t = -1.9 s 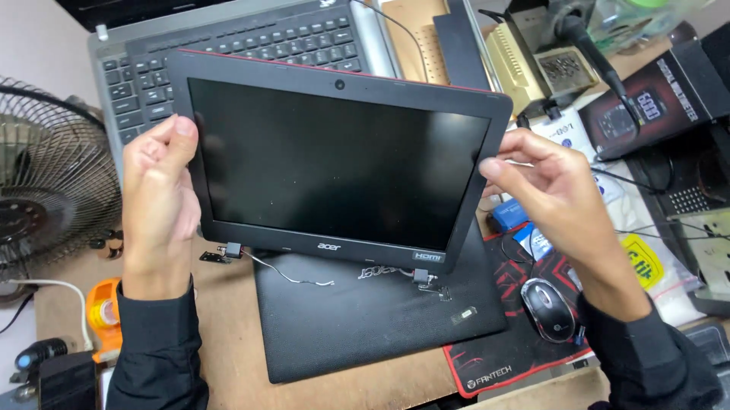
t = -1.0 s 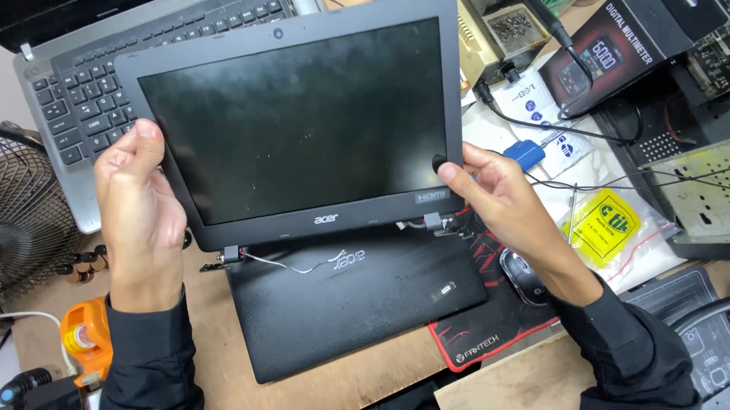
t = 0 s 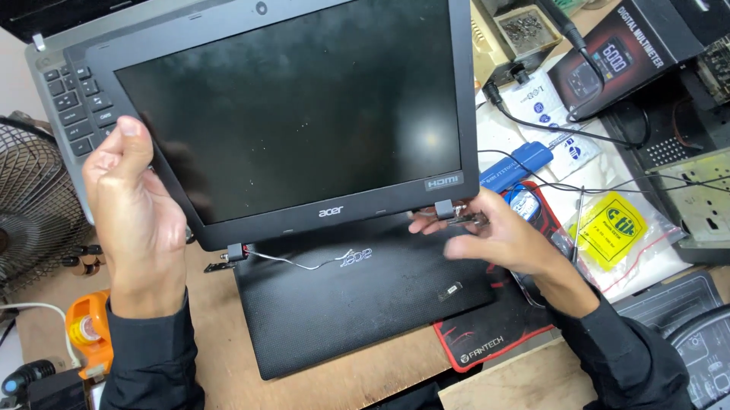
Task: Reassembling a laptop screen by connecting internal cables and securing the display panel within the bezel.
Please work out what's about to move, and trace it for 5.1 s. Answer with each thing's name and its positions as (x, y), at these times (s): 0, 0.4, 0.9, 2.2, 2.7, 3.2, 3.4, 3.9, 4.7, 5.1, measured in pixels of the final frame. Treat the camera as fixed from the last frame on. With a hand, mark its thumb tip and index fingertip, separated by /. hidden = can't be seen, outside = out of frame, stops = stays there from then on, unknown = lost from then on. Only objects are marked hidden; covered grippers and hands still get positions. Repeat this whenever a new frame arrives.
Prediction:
Acer laptop screen assembly with red lid: (291, 114) (313, 137) (368, 174) (341, 187) (294, 185) (280, 186) (286, 204) (344, 181) (279, 179) (268, 182)
left hand: (135, 119)/(141, 152) (170, 120)/(182, 139) (225, 153)/(239, 124) (99, 153)/(134, 188) (392, 171)/(398, 178) (394, 175)/(389, 189) (407, 180)/(397, 196) (308, 181)/(284, 74) (247, 156)/(242, 128) (248, 159)/(247, 136)
right hand: (458, 244)/(426, 210) (449, 207)/(459, 222) (556, 213)/(533, 191) (473, 170)/(480, 165) (465, 189)/(525, 125) (434, 169)/(437, 158) (462, 172)/(444, 168) (471, 159)/(466, 151) (268, 160)/(273, 142) (250, 160)/(261, 156)

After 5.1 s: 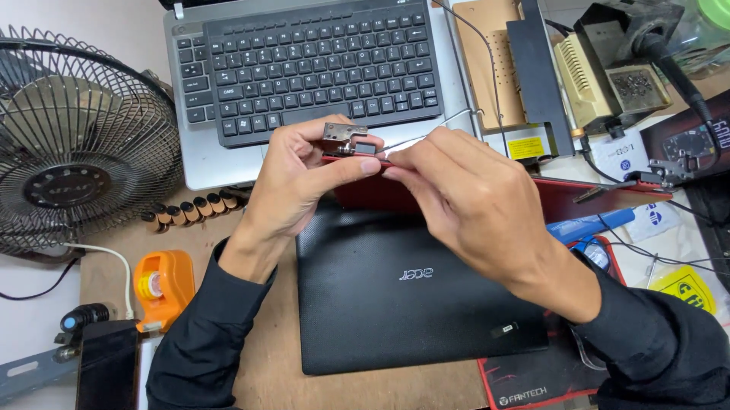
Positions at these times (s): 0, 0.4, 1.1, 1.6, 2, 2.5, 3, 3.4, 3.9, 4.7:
Acer laptop screen assembly with red lid: (394, 191) (430, 193) (476, 200) (471, 197) (470, 194) (519, 213) (535, 219) (488, 201) (469, 262) (483, 265)
left hand: (377, 164)/(378, 142) (406, 184)/(378, 157) (413, 189)/(416, 165) (374, 176)/(371, 171) (364, 176)/(368, 170) (351, 186)/(353, 182) (362, 192)/(364, 189) (402, 213)/(411, 199) (453, 286)/(452, 277) (411, 308)/(417, 285)
right hand: (390, 167)/(400, 166) (454, 189)/(457, 165) (548, 206)/(562, 186) (575, 197)/(580, 195) (407, 187)/(417, 153) (354, 188)/(353, 129) (375, 186)/(387, 154) (567, 192)/(604, 168) (536, 304)/(541, 292) (561, 306)/(550, 295)

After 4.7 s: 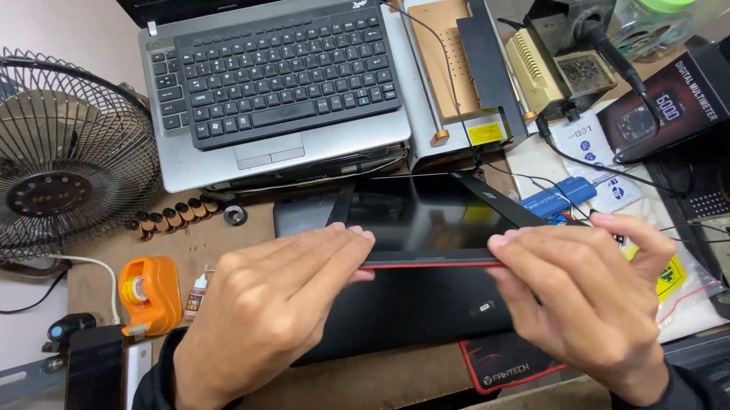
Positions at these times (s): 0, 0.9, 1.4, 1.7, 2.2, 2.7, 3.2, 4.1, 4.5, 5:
Acer laptop screen assembly with red lid: (428, 225) (432, 271) (436, 270) (447, 303) (442, 300) (442, 302) (434, 290) (429, 281) (437, 277) (463, 296)
left hand: (365, 269)/(368, 246) (394, 210)/(391, 187) (405, 206)/(393, 188) (405, 209)/(393, 188) (431, 183)/(435, 172) (428, 202)/(431, 181) (401, 198)/(398, 188) (404, 184)/(410, 178) (398, 180)/(402, 178) (410, 189)/(412, 185)
right hand: (500, 257)/(490, 249) (454, 358)/(444, 353) (453, 330)/(472, 293) (478, 278)/(486, 242) (483, 213)/(482, 187) (495, 195)/(502, 167) (466, 244)/(484, 202) (475, 254)/(487, 240) (576, 263)/(567, 237) (602, 340)/(596, 308)

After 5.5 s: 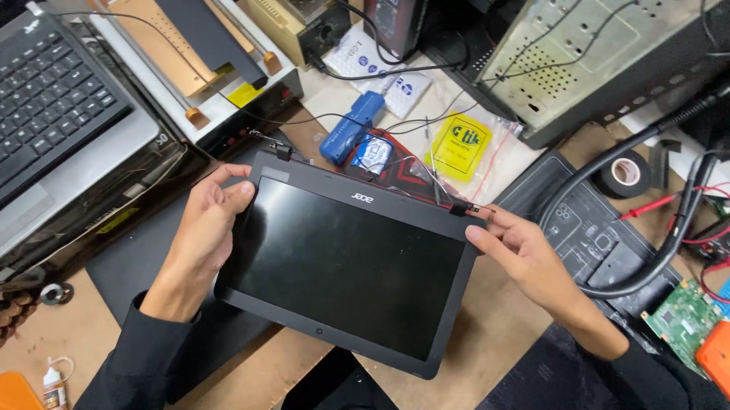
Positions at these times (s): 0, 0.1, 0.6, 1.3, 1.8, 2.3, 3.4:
Acer laptop screen assembly with red lid: (348, 264) (366, 265) (456, 294) outside (558, 400) (592, 385) (623, 388)
left hand: (251, 187)/(257, 175) (270, 188)/(278, 173) (382, 210)/(391, 197) (394, 290)/(405, 286) (520, 267)/(511, 278) (560, 268)/(554, 278) (583, 265)/(577, 267)
right hand: (474, 227)/(461, 220) (492, 228)/(480, 223) (584, 269)/(565, 265) (628, 379)/(605, 373) (705, 398)/(681, 386) outside/(720, 400) outside

